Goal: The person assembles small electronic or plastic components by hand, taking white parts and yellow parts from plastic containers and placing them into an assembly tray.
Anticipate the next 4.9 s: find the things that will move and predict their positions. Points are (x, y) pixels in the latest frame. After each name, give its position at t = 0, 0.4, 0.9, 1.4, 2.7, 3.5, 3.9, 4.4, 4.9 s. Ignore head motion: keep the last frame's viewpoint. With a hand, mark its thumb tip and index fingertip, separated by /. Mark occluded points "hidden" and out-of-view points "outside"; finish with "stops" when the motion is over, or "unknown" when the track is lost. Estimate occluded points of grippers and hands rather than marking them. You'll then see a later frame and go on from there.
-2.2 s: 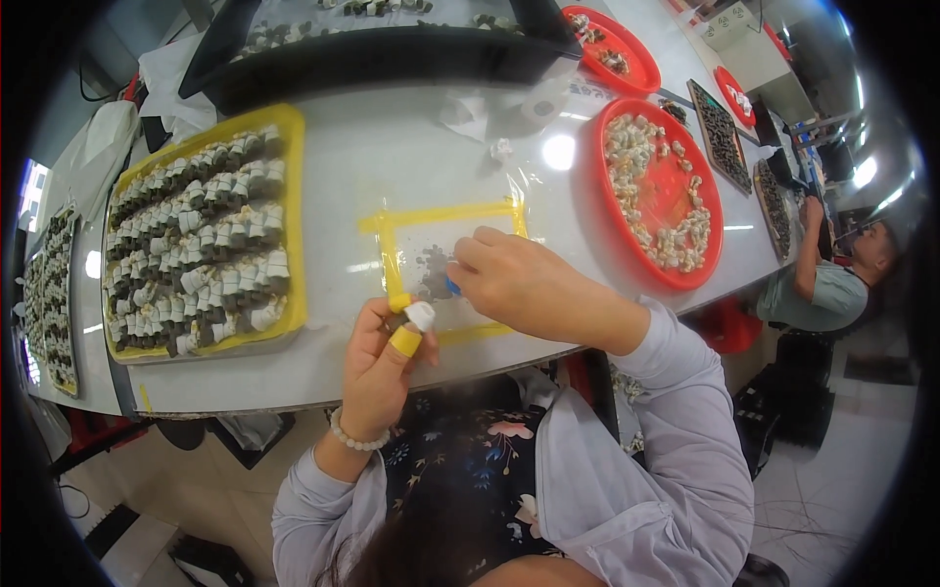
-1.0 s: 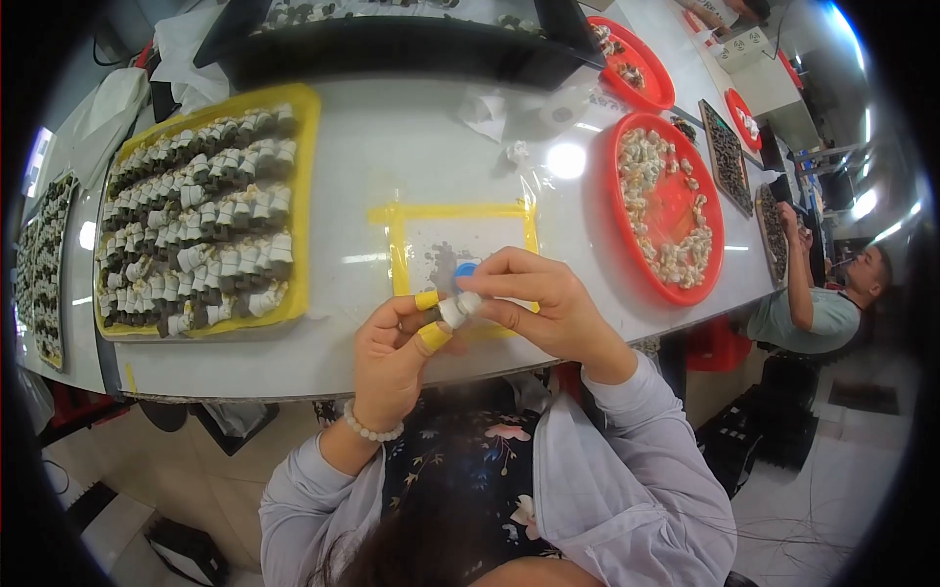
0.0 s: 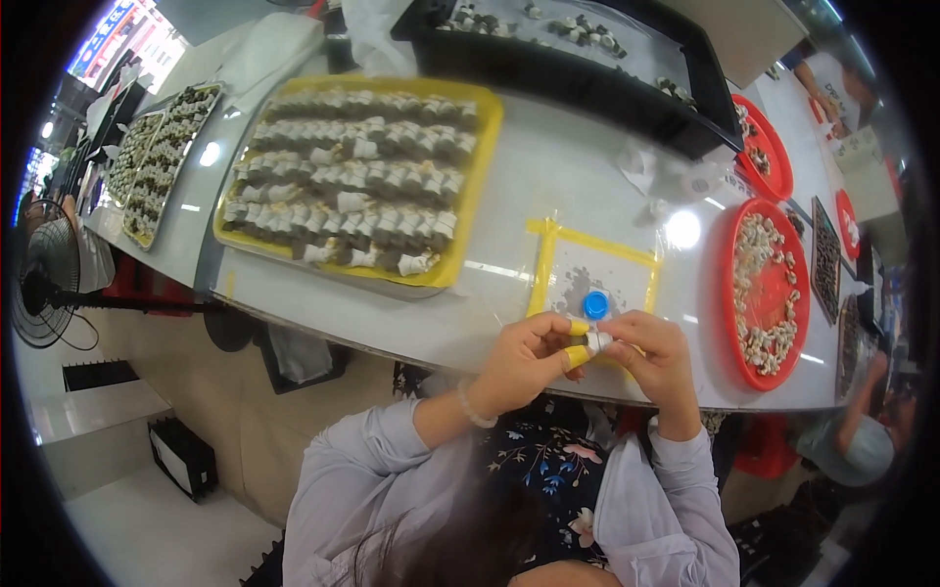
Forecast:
white and dark figurine body: (592, 340) (530, 316) (298, 202) hidden hidden hidden hidden hidden hidden
small white figurine head: (604, 340) (549, 316) hidden hidden hidden hidden hidden hidden hidden
white and dark figurine: hidden hidden hidden hidden (540, 185) (519, 183) stops
white and dark figurine: hidden hidden hidden hidden hidden (311, 145) (343, 121) (524, 143) (516, 141)
white and dark figurine: hidden hidden hidden hidden hidden (348, 197) (341, 187) (556, 158) (554, 170)
left hand: (581, 348)/(585, 330) (517, 333)/(516, 299) (296, 212)/(300, 191) (296, 231)/(294, 203) (522, 199)/(527, 183) (313, 161)/(314, 142) (342, 138)/(340, 109) (510, 140)/(520, 126) (302, 253)/(302, 227)
right hand: (611, 348)/(604, 326) (624, 333)/(620, 306) (649, 306)/(650, 279) (645, 304)/(646, 278) (641, 312)/(644, 281) (378, 220)/(365, 186) (369, 213)/(367, 192) (567, 170)/(567, 152) (369, 194)/(362, 177)

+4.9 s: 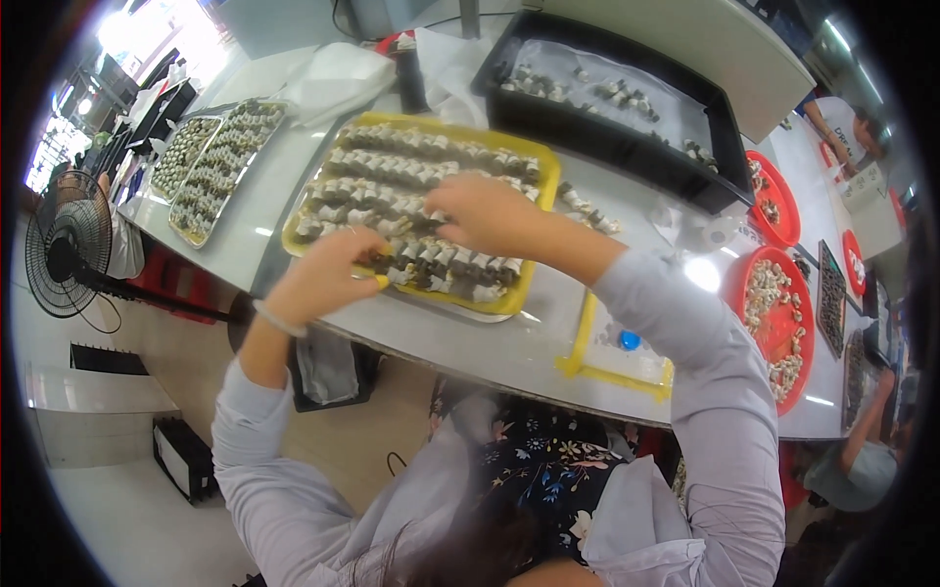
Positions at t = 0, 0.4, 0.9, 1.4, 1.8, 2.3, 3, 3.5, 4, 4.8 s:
white and dark figurine: (432, 220) (390, 217) (594, 188) hidden hidden hidden hidden hidden hidden hidden
bunch of white and dark figurines: (385, 264) (393, 272) (429, 291) (420, 287) (564, 317) (560, 282) (555, 295) (555, 295) (555, 295) hidden
left hand: (381, 274)/(382, 250) (382, 285)/(387, 261) (411, 302)/(420, 275) (406, 306)/(415, 280) (540, 344)/(557, 324) (552, 323)/(558, 310) (308, 121)/(306, 121) (299, 149)/(295, 144) (287, 266)/(283, 247) (571, 310)/(578, 290)
right hand: (445, 229)/(438, 214) (400, 224)/(409, 213) (599, 190)/(611, 187) (563, 217)/(567, 203) (592, 244)/(593, 229) (580, 250)/(577, 231) (605, 239)/(603, 224) (627, 249)/(624, 217) (582, 254)/(565, 190) (574, 226)/(572, 198)

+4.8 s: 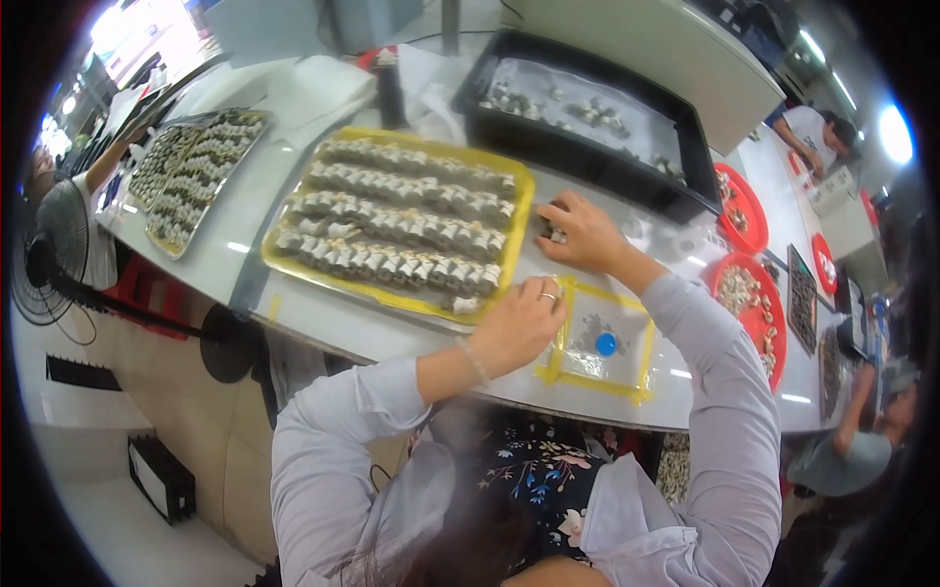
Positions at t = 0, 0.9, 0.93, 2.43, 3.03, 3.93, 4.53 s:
yellow tray of figurines: (401, 225) (390, 227) (393, 225) (253, 259) (243, 244) (228, 229) (212, 235)
empty paper-lined metal tray: hidden (243, 92) (243, 92) (243, 92) (243, 92) (243, 92) (263, 99)
left hand: (544, 322)/(550, 303) (309, 240)/(298, 221) (295, 235)/(284, 219) (203, 355)/(214, 343) (205, 336)/(213, 327) (190, 307)/(203, 303) (278, 123)/(275, 123)
right hand: (544, 241)/(542, 214) (478, 233)/(467, 190) (490, 228)/(480, 184) (397, 248)/(374, 203) (400, 304)/(372, 267) (453, 311)/(428, 286) (441, 312)/(414, 288)

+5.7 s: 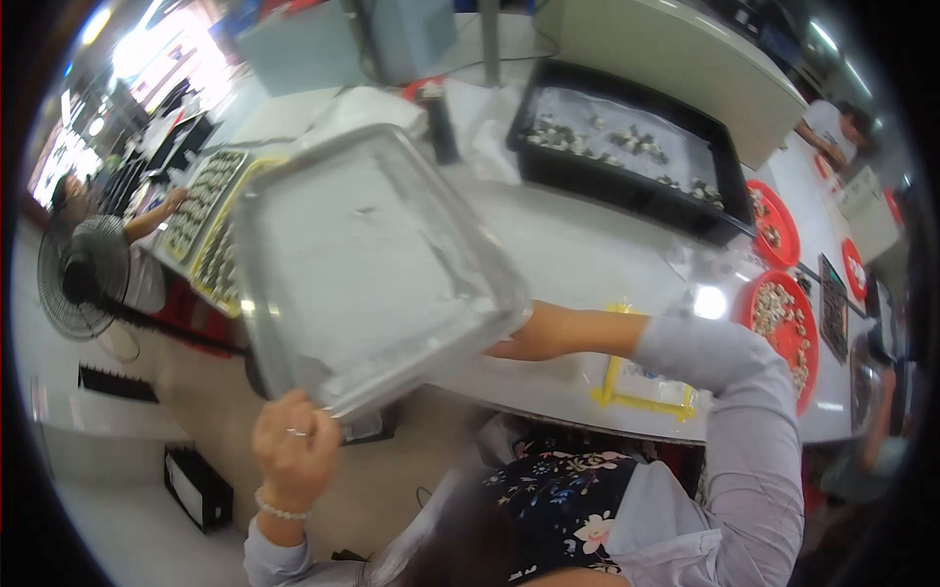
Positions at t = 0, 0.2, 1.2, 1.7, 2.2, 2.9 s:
empty paper-lined metal tray: (370, 271) (423, 304) (507, 266) (501, 272) stops
left hand: (323, 412)/(319, 408) (389, 451)/(389, 448) (547, 386)/(546, 367) (544, 383)/(542, 367) (547, 384)/(544, 367) (562, 406)/(560, 382)
right hand: (493, 351)/(474, 327) (586, 394)/(563, 365) (737, 414)/(741, 391) (766, 332)/(779, 310) (747, 313)/(766, 285) (720, 316)/(720, 300)

